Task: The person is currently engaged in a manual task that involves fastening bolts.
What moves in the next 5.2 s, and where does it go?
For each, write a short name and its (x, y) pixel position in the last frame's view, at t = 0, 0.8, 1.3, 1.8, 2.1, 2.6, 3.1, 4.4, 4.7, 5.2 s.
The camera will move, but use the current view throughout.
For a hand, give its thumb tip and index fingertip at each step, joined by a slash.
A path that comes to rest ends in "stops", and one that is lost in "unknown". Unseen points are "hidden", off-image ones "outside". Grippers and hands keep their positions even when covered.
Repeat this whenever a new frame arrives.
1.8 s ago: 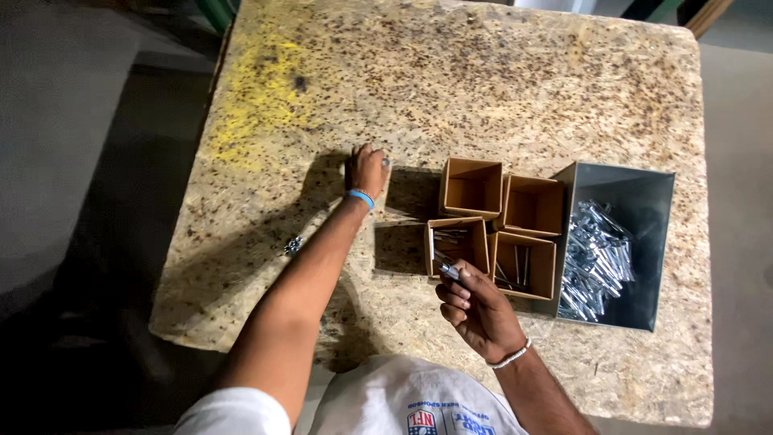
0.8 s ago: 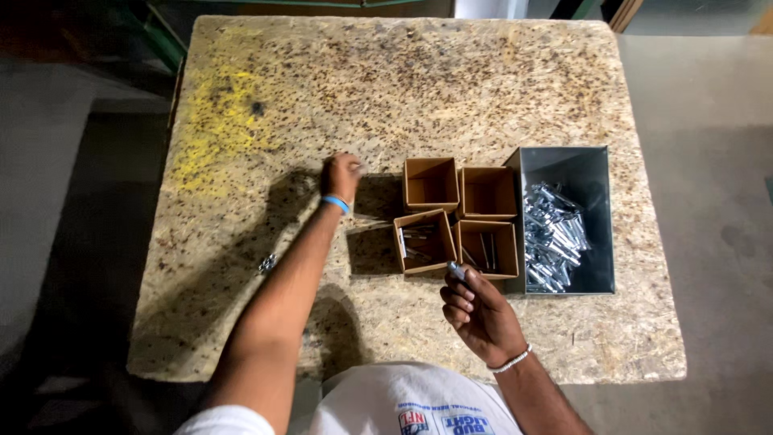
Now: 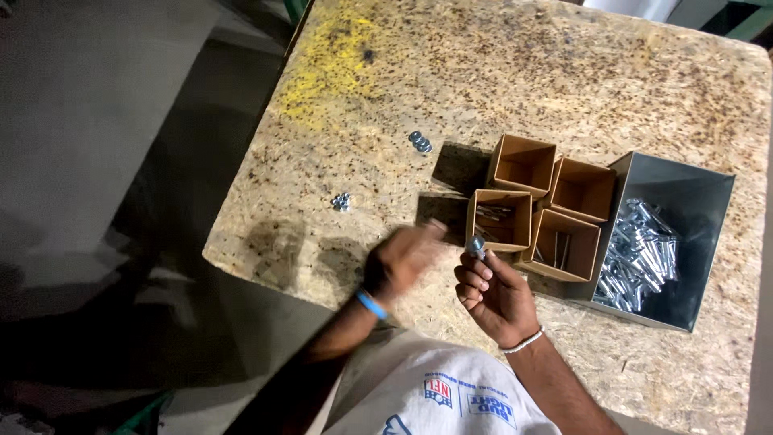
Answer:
silver anchor bolt: (478, 250) (503, 258) (509, 261) (501, 262) (492, 266) (495, 269) (501, 270) (502, 279) (512, 307) hidden
flat metal washer: (476, 244) (501, 252) (507, 255) (498, 257) (482, 262) (485, 262) (485, 262) hidden hidden hidden
small hex nut: hidden hidden hidden (364, 210) (468, 252) (484, 263) (483, 261) hidden hidden hidden
left hand: (424, 243)/(429, 234) (348, 216)/(347, 211) (347, 215)/(343, 215) (372, 210)/(370, 207) (466, 263)/(469, 245) (480, 270)/(488, 251) (484, 266)/(483, 251) (496, 269)/(489, 275) (512, 297)/(501, 295) (494, 275)/(501, 251)
right hand: (487, 252)/(487, 261) (512, 261)/(511, 274) (517, 265)/(516, 275) (510, 265)/(512, 274) (504, 269)/(500, 270) (507, 273)/(497, 266) (510, 275)/(504, 268) (512, 267)/(503, 291) (518, 299)/(525, 328) (656, 262)/(668, 258)

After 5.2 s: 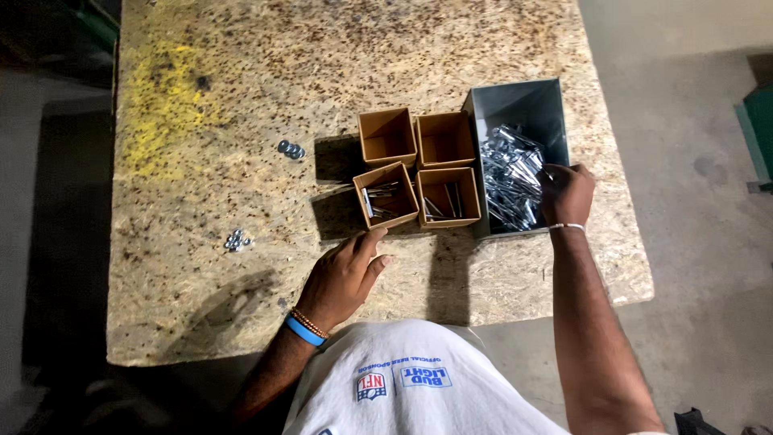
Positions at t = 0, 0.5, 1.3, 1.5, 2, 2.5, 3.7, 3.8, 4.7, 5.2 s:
silver anchor bolt: hidden hidden (459, 176) (493, 194) (467, 211) (385, 223) (407, 231) (410, 232) (375, 232) (364, 242)
metal anchor sleeve: hidden hidden hidden hidden (388, 193) (333, 234) hidden hidden hidden hidden
flat metal washer: hidden hidden hidden hidden hidden hidden hidden hidden (348, 221) (341, 245)
left hand: (387, 256)/(386, 230) (370, 254)/(369, 241) (387, 194)/(388, 196) (389, 187)/(392, 196) (383, 200)/(390, 182) (324, 241)/(324, 230) (288, 159)/(292, 154) (286, 161)/(286, 163) (345, 226)/(347, 221) (334, 259)/(339, 248)
right hand: (537, 173)/(544, 165) (458, 197)/(462, 203) (460, 180)/(472, 177) (500, 184)/(505, 180) (475, 214)/(468, 206) (394, 221)/(396, 220) (414, 230)/(421, 239) (417, 232)/(424, 239) (382, 226)/(387, 235) (369, 236)/(370, 245)

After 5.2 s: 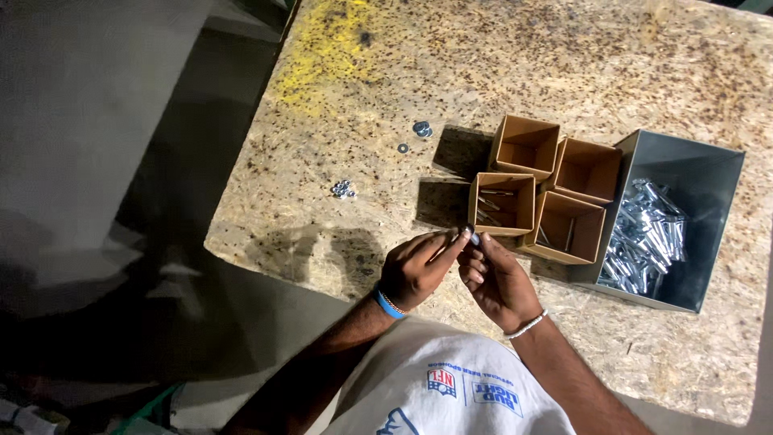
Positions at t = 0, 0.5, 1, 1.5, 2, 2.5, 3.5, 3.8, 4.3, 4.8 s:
silver anchor bolt: (475, 240) (485, 246) (493, 251) (489, 251) (489, 251) (490, 248) (504, 265) (523, 283) hidden hidden
flat metal washer: (469, 234) (481, 240) (488, 247) (482, 247) (481, 247) hidden hidden hidden hidden hidden
small hex nut: hidden hidden (368, 189) (479, 246) (481, 246) hidden hidden hidden hidden hidden
left hand: (455, 245)/(466, 237) (352, 196)/(352, 192) (370, 194)/(369, 191) (473, 251)/(482, 236) (484, 261)/(498, 233) (473, 243)/(501, 241) (503, 261)/(492, 265) (521, 272)/(523, 268) (500, 256)/(505, 226) (484, 242)/(484, 224)
right hand: (482, 237)/(479, 245) (495, 243)/(492, 250) (503, 248)/(502, 258) (503, 250)/(498, 256) (502, 249)/(499, 257) (502, 247)/(500, 254) (510, 263)/(508, 273) (534, 285)/(530, 301) (661, 255)/(666, 243) (545, 237)/(544, 237)

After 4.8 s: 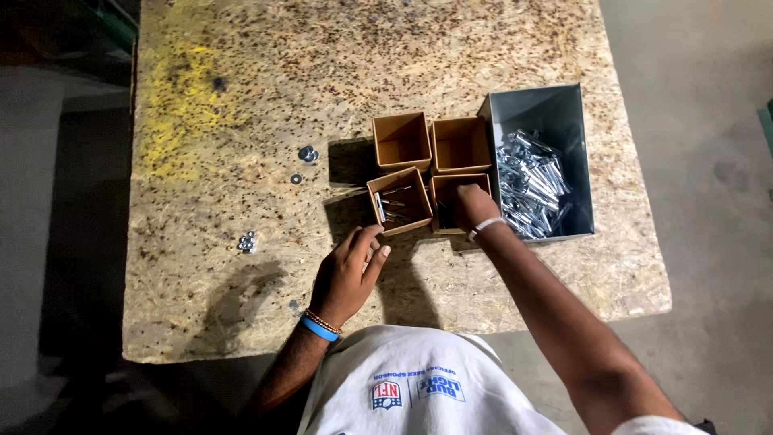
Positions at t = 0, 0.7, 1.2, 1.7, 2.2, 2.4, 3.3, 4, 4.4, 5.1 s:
silver anchor bolt: hidden (482, 188) (510, 214) (439, 222) (399, 233) (382, 239) (404, 226) (388, 225) (396, 227) (413, 234)
metal anchor sleeve: hidden hidden hidden (370, 224) (357, 238) (365, 241) hidden hidden hidden hidden
flat metal washer: (296, 179) (296, 179) (296, 179) (296, 179) (296, 179) (296, 179) (298, 178) (370, 220) (386, 221) (402, 229)
left hand: (386, 248)/(382, 230) (399, 206)/(401, 206) (400, 197)/(402, 201) (384, 224)/(385, 214) (365, 239)/(367, 229) (370, 243)/(374, 233) (301, 181)/(293, 182) (373, 225)/(371, 211) (334, 234)/(328, 214) (258, 239)/(253, 245)
right hand: (460, 208)/(459, 209) (482, 196)/(488, 183) (521, 222)/(508, 213) (434, 223)/(432, 213) (398, 235)/(396, 229) (390, 237)/(386, 232) (409, 228)/(419, 237) (394, 226)/(403, 235) (396, 225)/(405, 233) (413, 231)/(417, 236)

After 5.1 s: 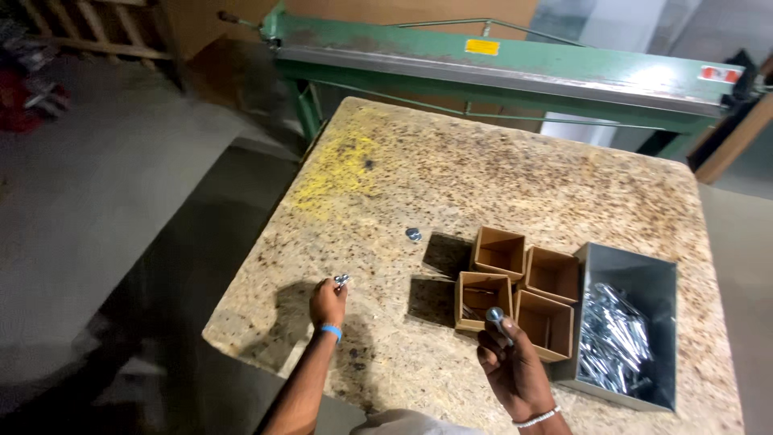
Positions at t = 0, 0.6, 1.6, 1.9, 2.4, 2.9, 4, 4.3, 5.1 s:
silver anchor bolt: (500, 325) (492, 333) (519, 339) (520, 336) (501, 353) hidden hidden hidden hidden
flat metal washer: (494, 315) (489, 330) hidden hidden hidden hidden hidden hidden hidden
small hex nut: (339, 284) (483, 324) (502, 329) (508, 326) hidden hidden hidden hidden hidden
left hand: (346, 285)/(339, 289) (486, 332)/(489, 318) (495, 326)/(503, 326) (466, 323)/(503, 326) (495, 338)/(487, 347) (496, 352)/(486, 352) (449, 336)/(443, 338) (459, 323)/(451, 325) (474, 302)/(474, 306)
right hand: (502, 322)/(503, 329) (494, 337)/(498, 347) (508, 336)/(511, 342) (511, 332)/(515, 341) (505, 350)/(494, 369) (592, 363)/(593, 355) (524, 311)/(523, 313) (526, 313)/(525, 318) (609, 354)/(614, 353)

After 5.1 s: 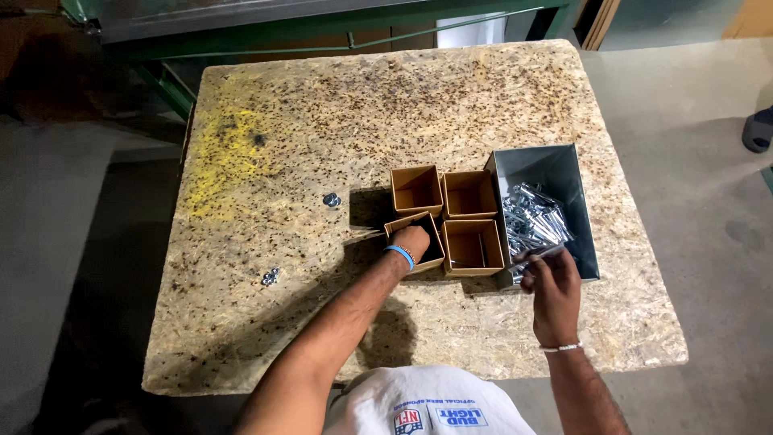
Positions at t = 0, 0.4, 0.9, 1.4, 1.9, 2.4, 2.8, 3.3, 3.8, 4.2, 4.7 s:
silver anchor bolt: (537, 257) (499, 241) (444, 264) (406, 273) (433, 271) (426, 274) (398, 281) (387, 288) (400, 291) stops
metal anchor sleeve: hidden (427, 238) (392, 267) (400, 273) hidden hidden hidden hidden hidden hidden hidden
flat metal washer: hidden hidden hidden hidden hidden (370, 232) (378, 274) (371, 289) (397, 287) stops
left hand: (415, 244)/(416, 247) (426, 244)/(421, 239) (402, 271)/(400, 258) (412, 283)/(413, 251) (326, 208)/(329, 198) (362, 228)/(363, 237) (379, 285)/(382, 271) (389, 310)/(386, 292) (276, 276)/(271, 277) (275, 267)/(271, 266) (386, 294)/(383, 276)
right hand: (533, 256)/(537, 255) (510, 253)/(502, 244) (436, 265)/(438, 264) (412, 269)/(404, 273) (439, 273)/(436, 276) (431, 277)/(435, 282) (401, 280)/(403, 285) (391, 290)/(394, 294) (404, 290)/(404, 291) (412, 288)/(415, 291) (412, 292)/(412, 292)

